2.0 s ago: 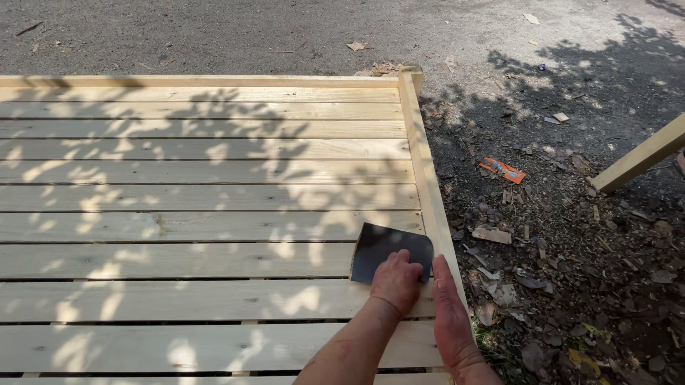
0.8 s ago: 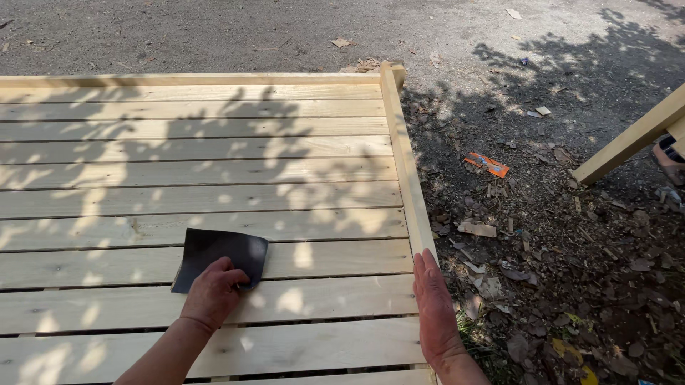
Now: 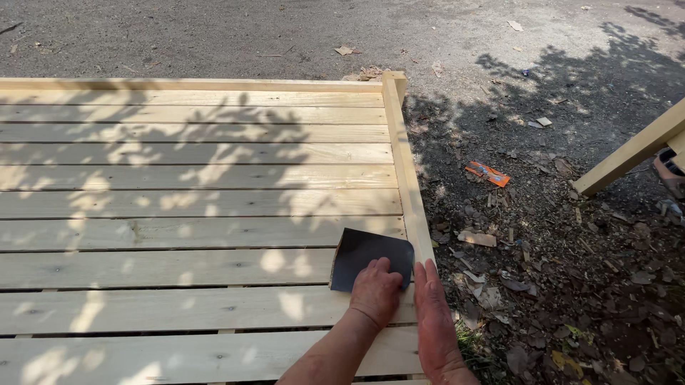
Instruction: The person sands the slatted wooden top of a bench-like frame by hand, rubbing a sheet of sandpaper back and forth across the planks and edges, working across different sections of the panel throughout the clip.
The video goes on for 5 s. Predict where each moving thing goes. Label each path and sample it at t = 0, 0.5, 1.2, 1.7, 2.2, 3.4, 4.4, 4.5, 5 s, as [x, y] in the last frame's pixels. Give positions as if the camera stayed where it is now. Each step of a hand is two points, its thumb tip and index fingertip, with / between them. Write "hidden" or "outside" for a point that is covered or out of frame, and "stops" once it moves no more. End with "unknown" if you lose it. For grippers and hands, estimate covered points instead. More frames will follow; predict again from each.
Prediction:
dark sandpaper sheet: [371, 261] [171, 265] [135, 265] [245, 263] [215, 262] [159, 271] [259, 343] [270, 331] [267, 323]
left hand: [391, 287]/[393, 288] [195, 291]/[206, 287] [153, 295]/[165, 284] [255, 295]/[259, 289] [235, 291]/[238, 288] [196, 286]/[201, 281] [285, 349]/[287, 341] [298, 343]/[301, 338] [295, 339]/[300, 333]
right hand: [435, 281]/[428, 264] [414, 288]/[416, 268] [333, 344]/[337, 298] [326, 345]/[326, 292] [342, 343]/[340, 292] [384, 317]/[387, 293] [381, 322]/[382, 302] [381, 322]/[383, 302] [377, 327]/[381, 305]

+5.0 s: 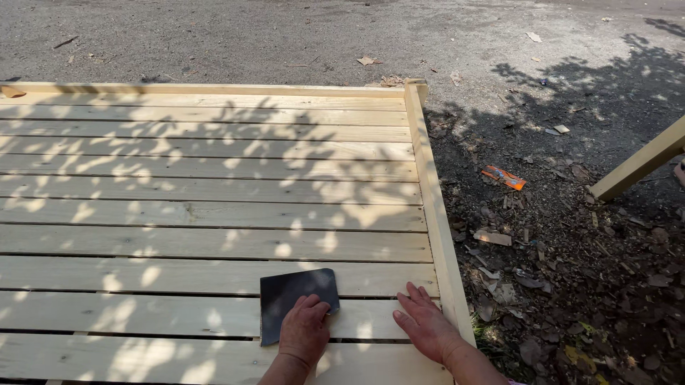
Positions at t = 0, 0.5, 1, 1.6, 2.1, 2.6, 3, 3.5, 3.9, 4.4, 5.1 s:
dark sandpaper sheet: [299, 304] [295, 295] [304, 298] [318, 306] [322, 294] [341, 296] [350, 293] [359, 295] [371, 316] [378, 292] [392, 319]
left hand: [323, 319]/[328, 314] [319, 314]/[326, 307] [328, 315]/[334, 310] [339, 322]/[345, 318] [346, 313]/[350, 309] [367, 317]/[370, 315] [373, 313]/[378, 312] [385, 316]/[390, 315] [391, 329]/[395, 327] [402, 316]/[406, 315] [415, 345]/[419, 344]
right hand: [397, 313]/[401, 295] [395, 317]/[400, 299] [399, 312]/[398, 297] [398, 306]/[398, 293] [404, 296]/[400, 288] [417, 283]/[409, 280] [419, 283]/[408, 279] [436, 276]/[414, 273] [443, 274]/[416, 270] [446, 272]/[419, 269] [461, 266]/[423, 261]

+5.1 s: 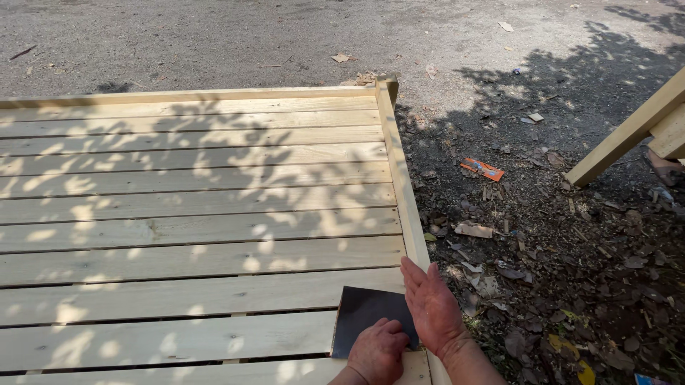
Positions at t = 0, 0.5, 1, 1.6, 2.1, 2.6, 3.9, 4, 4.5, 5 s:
dark sandpaper sheet: [374, 322] [360, 312] [348, 318] [324, 298] [326, 312] [337, 326] [263, 339] [261, 330] [227, 321] [199, 323]
left hand: [397, 347]/[401, 346] [379, 336]/[384, 333] [363, 340]/[369, 336] [347, 318]/[352, 315] [353, 330]/[358, 328] [355, 343]/[359, 340] [285, 347]/[291, 337] [276, 343]/[283, 331] [261, 329]/[265, 319] [236, 325]/[240, 316]
right hand: [438, 264]/[402, 260] [427, 270]/[397, 268] [417, 275]/[390, 273] [404, 281]/[386, 281] [401, 281]/[383, 280] [401, 281]/[386, 281] [395, 287]/[384, 285] stops

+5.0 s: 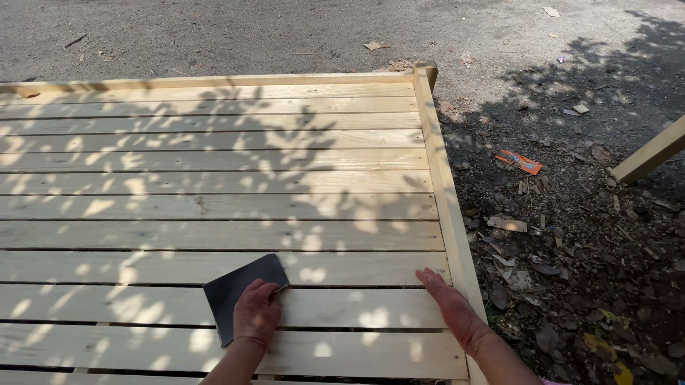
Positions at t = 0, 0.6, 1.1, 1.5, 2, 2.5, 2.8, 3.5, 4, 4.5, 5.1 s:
dark sandpaper sheet: [245, 295] [290, 316] [301, 311] [303, 311] [308, 294] [297, 284] [295, 292] [342, 309] [246, 305] [343, 298] [297, 314]
left hand: [277, 299]/[281, 292] [310, 322]/[313, 313] [317, 324]/[324, 314] [322, 318]/[327, 311] [332, 305]/[336, 298] [325, 300]/[330, 293] [319, 304]/[323, 299] [366, 318]/[370, 314] [275, 305]/[277, 296] [367, 315]/[368, 289] [322, 327]/[322, 298]

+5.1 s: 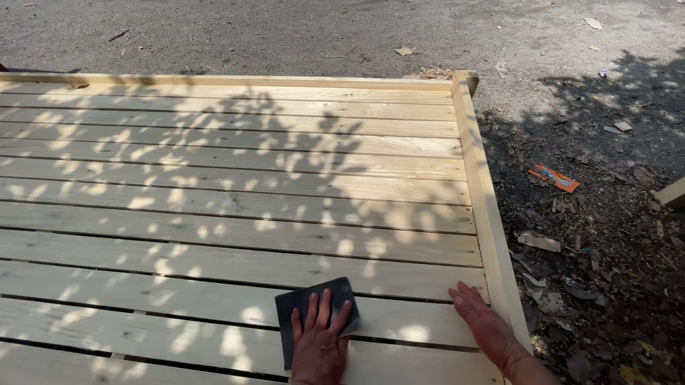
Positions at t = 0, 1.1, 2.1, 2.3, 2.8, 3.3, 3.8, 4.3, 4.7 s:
dark sandpaper sheet: [317, 319] [298, 272] [421, 245] [421, 252] [418, 230] [420, 224] [400, 229] [361, 252] [265, 243]
left hand: [342, 335]/[343, 305] [332, 270]/[324, 248] [454, 255]/[450, 233] [453, 261]/[449, 238] [447, 244]/[442, 221] [448, 239]/[444, 215] [417, 248]/[421, 224] [381, 264]/[382, 237] [295, 251]/[293, 228]
right hand: [457, 296]/[448, 289] [453, 300]/[444, 291] [480, 268]/[462, 263] [484, 260]/[458, 259] [484, 222]/[455, 222] [466, 209]/[442, 212] [453, 208]/[446, 204] [387, 217]/[382, 213] [348, 214]/[348, 213]

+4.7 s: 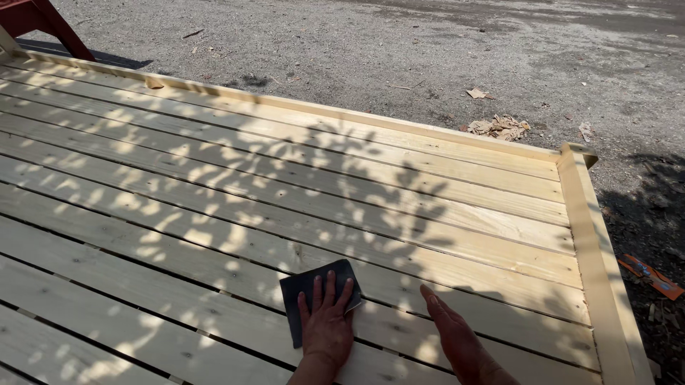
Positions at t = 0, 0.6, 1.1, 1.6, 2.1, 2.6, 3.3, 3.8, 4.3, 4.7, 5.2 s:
dark sandpaper sheet: [320, 299] [332, 299] [288, 285] [479, 337] [403, 305] [321, 284] [351, 274] [487, 316] [428, 299] [422, 300] [523, 329]
left hand: [353, 317]/[353, 287] [364, 312]/[358, 282] [327, 290]/[324, 265] [496, 374]/[504, 338] [431, 326]/[431, 294] [350, 292]/[358, 279] [365, 308]/[373, 303] [487, 350]/[499, 354] [437, 328]/[448, 330] [430, 329]/[440, 330] [535, 367]/[548, 371]
right hand: [429, 294]/[421, 286] [443, 306]/[432, 299] [527, 333]/[513, 325] [533, 360]/[519, 348] [535, 348]/[519, 340] [546, 346]/[528, 342] [540, 351]/[525, 344] [539, 354]/[528, 346] [570, 347]/[557, 335] [580, 352]/[561, 339] [591, 346]/[570, 332]

